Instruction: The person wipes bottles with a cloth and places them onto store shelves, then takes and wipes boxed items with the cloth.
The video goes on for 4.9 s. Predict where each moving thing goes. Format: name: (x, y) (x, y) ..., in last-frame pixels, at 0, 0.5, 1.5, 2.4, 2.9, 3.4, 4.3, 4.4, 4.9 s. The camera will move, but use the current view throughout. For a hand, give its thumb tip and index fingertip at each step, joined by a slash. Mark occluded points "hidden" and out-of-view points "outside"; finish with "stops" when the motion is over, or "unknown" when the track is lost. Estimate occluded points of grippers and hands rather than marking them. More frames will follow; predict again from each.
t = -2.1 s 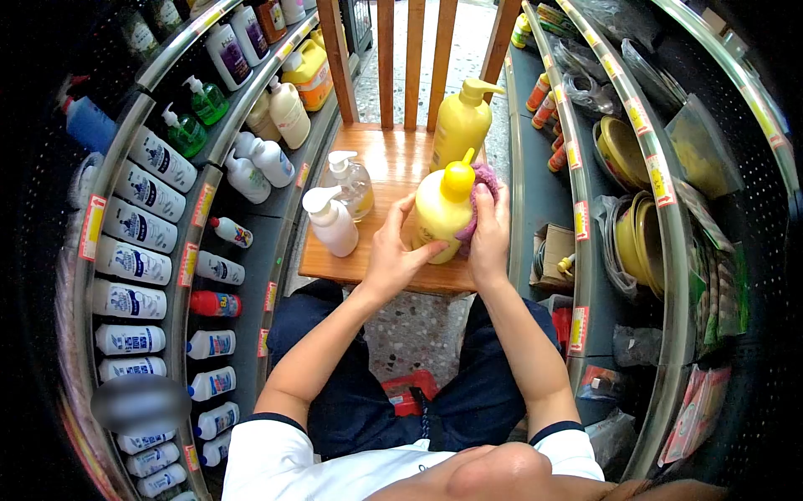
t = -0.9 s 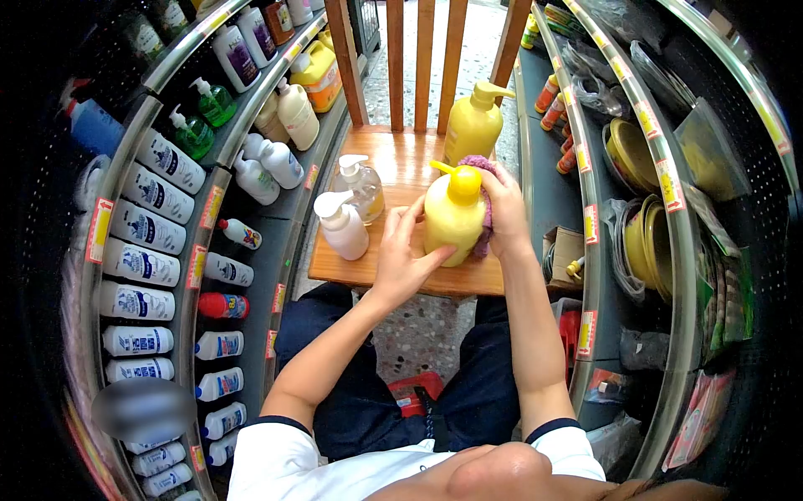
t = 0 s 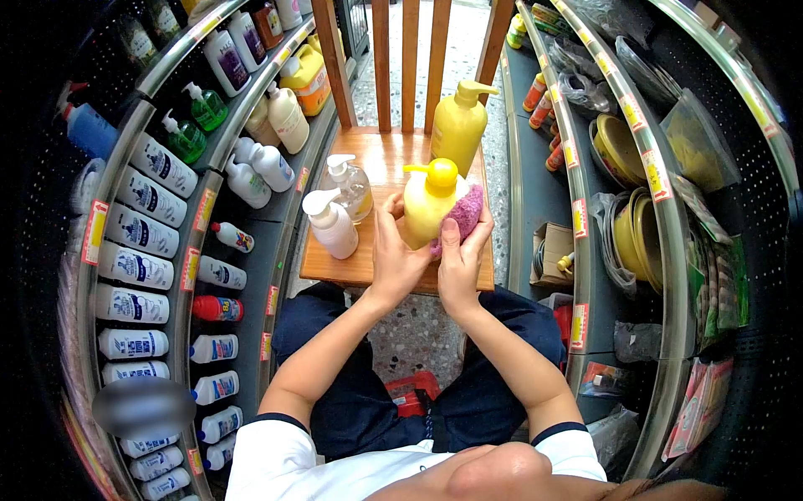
yellow pump bottle with bright yellow cap and black lettering: (433, 208) (443, 211) (441, 210) (446, 211) (446, 211) (446, 211) (432, 245) (427, 248) (404, 235)
purple cloth: (464, 213) (476, 200) (473, 210) (470, 270) (411, 269) (521, 253) (458, 205) (439, 207) (412, 257)
left hand: (441, 236)/(406, 197) (437, 246)/(410, 210) (440, 237)/(417, 194) (436, 268)/(431, 263) (396, 241)/(410, 236) (429, 250)/(401, 199) (422, 236)/(431, 230) (417, 237)/(430, 233) (388, 228)/(423, 231)
right hand: (450, 218)/(474, 197) (469, 164)/(465, 166) (463, 213)/(483, 193) (524, 246)/(498, 234) (437, 287)/(438, 246) (536, 238)/(531, 220) (472, 221)/(467, 192) (457, 230)/(446, 202) (429, 278)/(410, 260)

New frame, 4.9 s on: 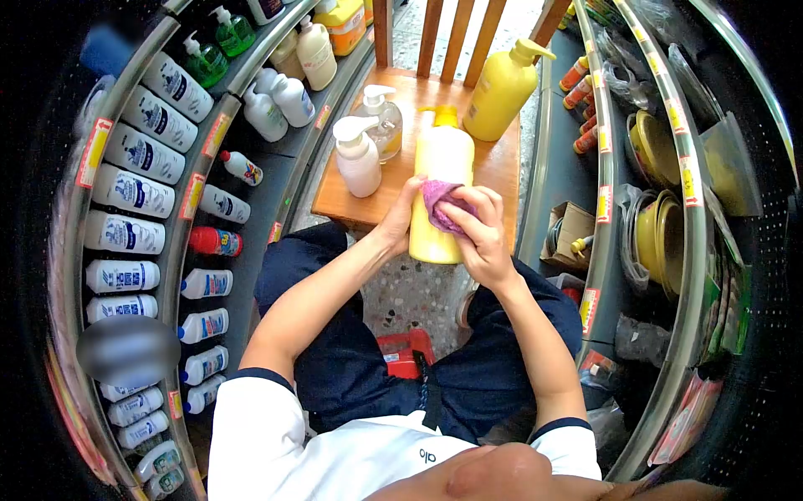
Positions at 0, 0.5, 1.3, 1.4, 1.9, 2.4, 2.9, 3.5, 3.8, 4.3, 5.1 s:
yellow pump bottle with bright yellow cap and black lettering: (442, 178) (444, 184) (464, 198) (466, 196) (434, 157) (435, 143) (459, 176) (425, 146) (435, 148) (491, 118) (471, 141)
purple cloth: (443, 204) (444, 263) (499, 151) (506, 141) (447, 203) (429, 260) (509, 153) (479, 200) (448, 278) (542, 186) (454, 222)
left hand: (419, 171)/(453, 181) (425, 170)/(458, 181) (445, 183)/(470, 193) (444, 182)/(471, 188) (404, 142)/(459, 145) (369, 132)/(448, 132) (407, 166)/(466, 161) (386, 150)/(432, 137) (395, 148)/(439, 138) (436, 136)/(445, 121) (444, 154)/(456, 137)
right hand: (457, 229)/(442, 207) (465, 280)/(451, 273) (505, 179)/(500, 149) (508, 170)/(505, 134) (465, 237)/(451, 199) (447, 285)/(430, 260) (506, 190)/(512, 140) (476, 198)/(464, 166) (453, 251)/(460, 185) (480, 211)/(540, 165) (461, 252)/(452, 233)

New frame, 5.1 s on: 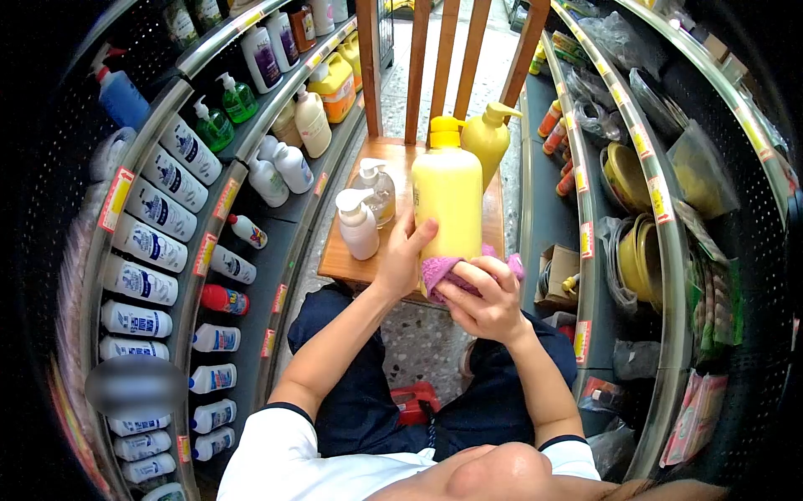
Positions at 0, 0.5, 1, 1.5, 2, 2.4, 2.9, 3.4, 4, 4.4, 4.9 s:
yellow pump bottle with bright yellow cap and black lettering: (448, 207) (455, 226) (447, 258) (438, 240) (421, 220) (438, 239) (455, 250) (448, 246) (410, 226) (398, 208) (411, 218)
purple cloth: (443, 274) (437, 255) (475, 202) (448, 252) (412, 318) (424, 290) (473, 207) (470, 183) (453, 260) (449, 291) (439, 309)
left hand: (430, 218)/(440, 202) (406, 222)/(452, 219) (435, 253)/(451, 229) (412, 230)/(452, 232) (375, 207)/(443, 205) (390, 219)/(450, 216) (419, 230)/(458, 222) (417, 234)/(458, 228) (355, 212)/(428, 193) (376, 226)/(392, 192) (417, 250)/(397, 193)
right hand: (451, 299)/(442, 284) (453, 274)/(447, 258) (475, 225)/(475, 201) (447, 276)/(440, 256) (429, 339)/(414, 330) (444, 311)/(437, 293) (486, 232)/(484, 209) (486, 207)/(482, 180) (453, 292)/(448, 264) (476, 251)/(452, 232) (458, 246)/(416, 252)

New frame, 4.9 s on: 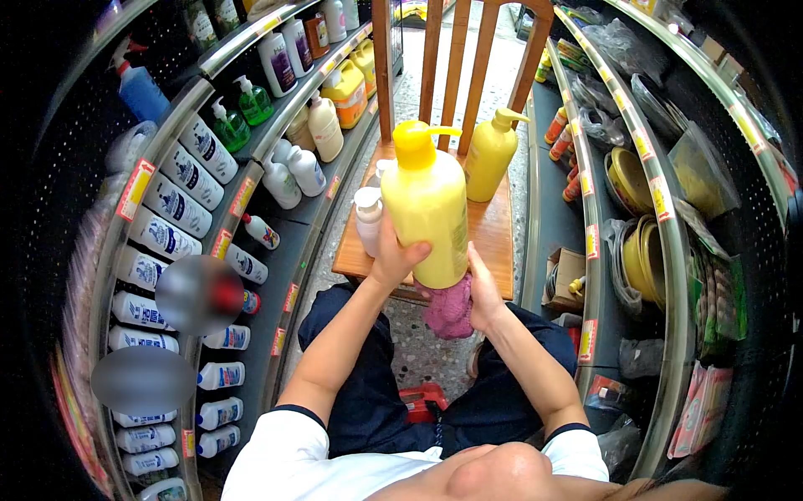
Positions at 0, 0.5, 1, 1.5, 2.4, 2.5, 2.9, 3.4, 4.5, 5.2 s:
yellow pump bottle with bright yellow cap and black lettering: (427, 213) (390, 209) (332, 272) (383, 320) (483, 62) (476, 12) hidden hidden hidden hidden
purple cloth: (449, 308) (480, 261) (458, 240) (467, 232) stops
left hand: (433, 242)/(413, 190) (363, 235)/(393, 190) (325, 322)/(313, 248) (421, 401)/(301, 318) (493, 102)/(442, 62) (494, 34)/(435, 16) unknown
right hand: (469, 242)/(429, 247) (493, 213)/(469, 231) (443, 236)/(452, 198) (365, 420)/(426, 330) unknown

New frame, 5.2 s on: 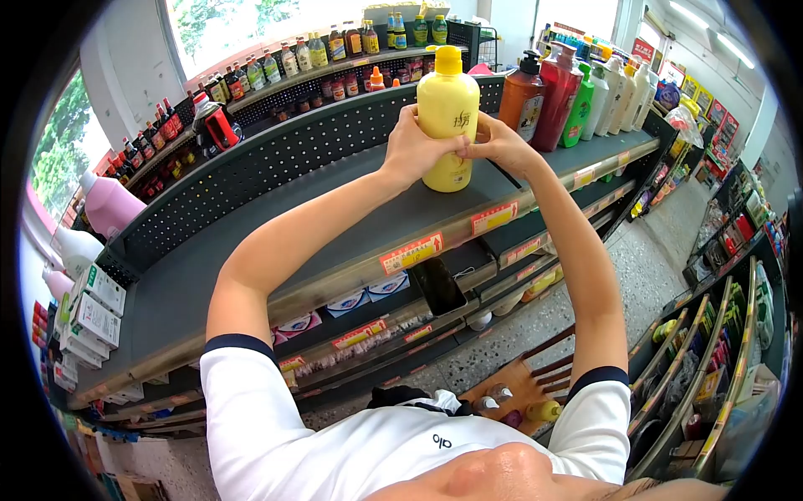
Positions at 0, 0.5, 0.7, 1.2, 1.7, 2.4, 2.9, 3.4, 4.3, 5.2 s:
yellow pump bottle with pale cap and red lettering: (543, 411) (543, 411) (543, 411) (543, 411) (543, 411) (547, 412) (559, 416) (597, 420) (403, 260) (359, 142)
left hand: (462, 142)/(426, 113) (460, 151)/(404, 112) (486, 188)/(454, 141) (612, 378)/(614, 354) (561, 416)/(564, 400) (540, 416)/(552, 399) (554, 424)/(564, 404) (593, 417)/(599, 397) (432, 332)/(375, 257) (353, 177)/(336, 123)
right hand: (457, 152)/(451, 116) (522, 178)/(528, 132) (583, 235)/(588, 194) (648, 397)/(657, 378) (581, 446)/(591, 437) (535, 416)/(558, 413) (547, 422)/(566, 414) (607, 430)/(597, 410) (435, 366)/(466, 261) (357, 200)/(371, 147)

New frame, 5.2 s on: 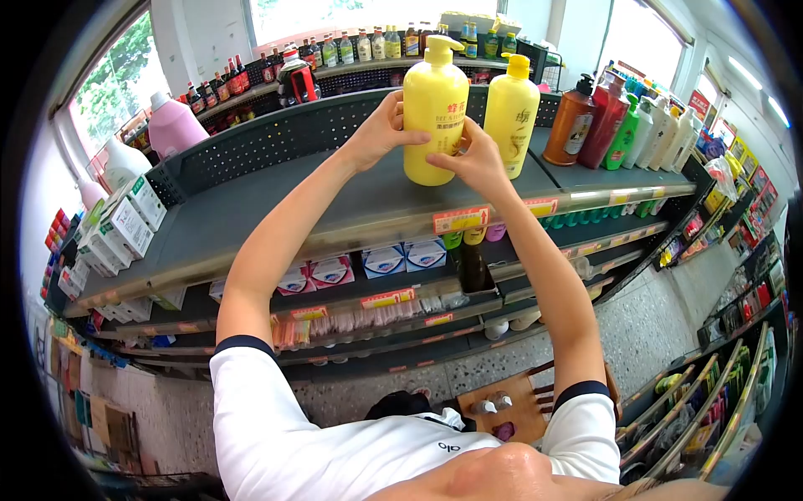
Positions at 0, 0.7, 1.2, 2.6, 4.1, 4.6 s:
small white pump bottle: (484, 407) (484, 407) (484, 407) (484, 406) (498, 361) (484, 318)
left hand: (431, 137)/(421, 95) (433, 141)/(432, 103) (432, 137)/(431, 105) (505, 401)/(510, 389) (530, 320)/(541, 310) (481, 290)/(500, 270)
right hand: (428, 158)/(446, 120) (430, 161)/(452, 133) (430, 160)/(461, 128) (540, 412)/(545, 406) (504, 366)/(529, 336) (531, 331)/(484, 285)

